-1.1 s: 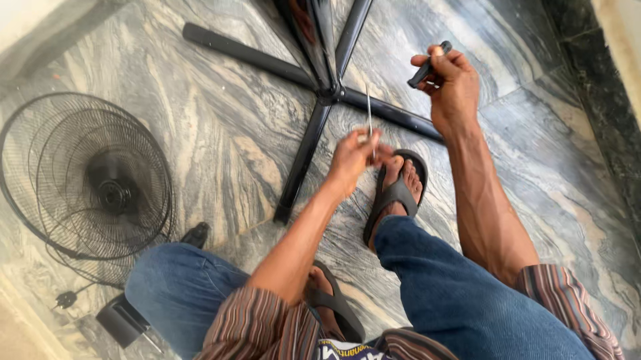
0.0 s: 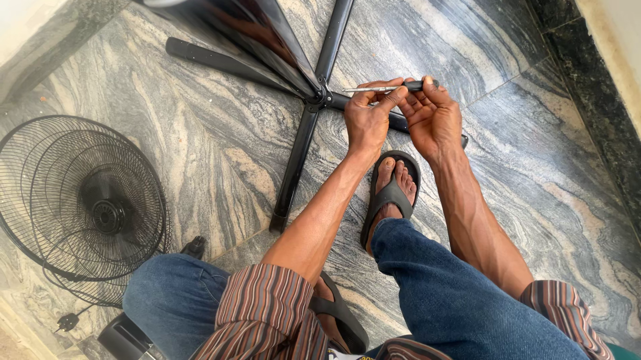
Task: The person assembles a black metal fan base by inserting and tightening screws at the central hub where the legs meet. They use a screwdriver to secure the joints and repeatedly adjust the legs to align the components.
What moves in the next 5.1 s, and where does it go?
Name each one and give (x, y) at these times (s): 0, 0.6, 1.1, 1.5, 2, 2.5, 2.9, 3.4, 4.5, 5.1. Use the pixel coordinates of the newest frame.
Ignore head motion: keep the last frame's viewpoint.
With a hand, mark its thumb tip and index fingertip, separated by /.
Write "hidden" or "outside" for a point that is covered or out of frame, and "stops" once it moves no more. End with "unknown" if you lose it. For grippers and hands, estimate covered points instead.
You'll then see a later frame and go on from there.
black metal fan stand with cross legs: (319, 99) (319, 99) (319, 99) (319, 99) (319, 99) (319, 99) (319, 99) (319, 97) (322, 97) (289, 80)
black-handled screwdriver: (410, 86) (405, 89) (401, 94) (399, 95) (408, 89) (395, 93) (377, 101) (369, 92) (382, 78) outside
left hand: (404, 91)/(400, 82) (364, 99)/(365, 95) (359, 108)/(357, 112) (356, 112)/(356, 116) (355, 123)/(355, 132) (357, 114)/(356, 128) (351, 121)/(354, 134) (311, 164)/(290, 153) (315, 169)/(297, 152) (278, 149)/(265, 130)
right hand: (431, 79)/(426, 82) (430, 74)/(434, 77) (424, 77)/(425, 77) (419, 80)/(420, 75) (422, 71)/(418, 65) (405, 72)/(411, 76) (383, 83)/(388, 83) (364, 87)/(371, 82) (352, 93)/(362, 59) (265, 10)/outside

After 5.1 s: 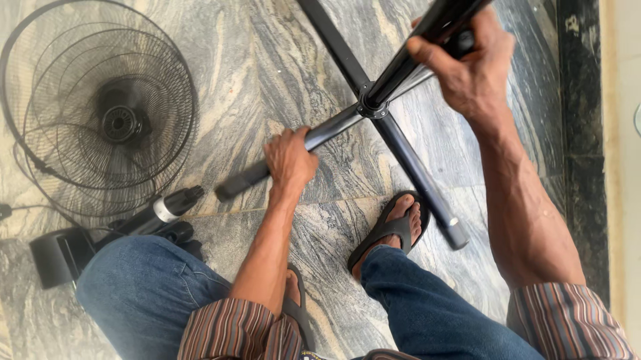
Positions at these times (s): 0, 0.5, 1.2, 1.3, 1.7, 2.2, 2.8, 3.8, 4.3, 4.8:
black metal fan stand with cross legs: (372, 104) (377, 59) (332, 74) (313, 78) (273, 78) (278, 82) (250, 92) (225, 34) (221, 10) (249, 6)
black-handled screwdriver: (456, 47) outside outside (484, 3) (462, 44) (438, 58) (443, 104) (291, 15) (310, 48) (319, 48)
left hand: (309, 152)/(307, 129) (357, 108)/(338, 93) (343, 122)/(323, 82) (327, 127)/(309, 85) (288, 125)/(266, 81) (270, 119)/(259, 86) (233, 87)/(258, 100) (225, 50)/(228, 40) (222, 47)/outside outside/(240, 16)
right hand: (418, 44)/(436, 24) outside outside outside outside outside/(458, 0) (452, 32)/(454, 36) (309, 14)/outside (319, 52)/(316, 38) (322, 41)/(327, 30)

